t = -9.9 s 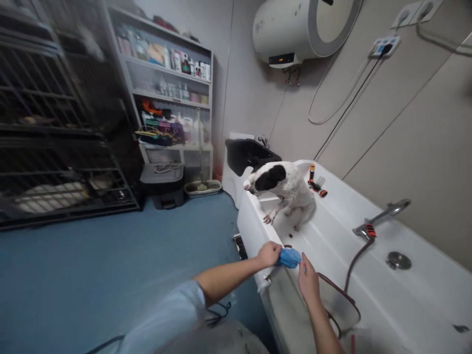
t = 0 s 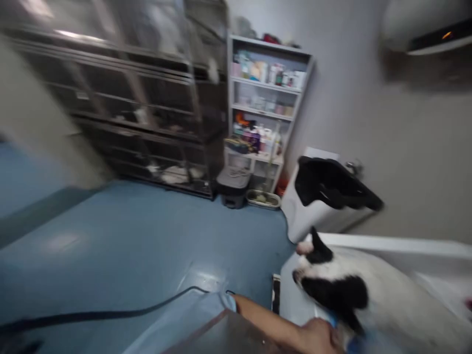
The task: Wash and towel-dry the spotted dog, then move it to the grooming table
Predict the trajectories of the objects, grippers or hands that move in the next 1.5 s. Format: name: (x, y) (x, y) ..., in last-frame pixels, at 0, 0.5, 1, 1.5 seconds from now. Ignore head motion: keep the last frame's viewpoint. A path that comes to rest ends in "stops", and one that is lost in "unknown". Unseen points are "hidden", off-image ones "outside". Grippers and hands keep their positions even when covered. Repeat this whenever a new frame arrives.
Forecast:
blue towel: hidden hidden (310, 252) (334, 273)

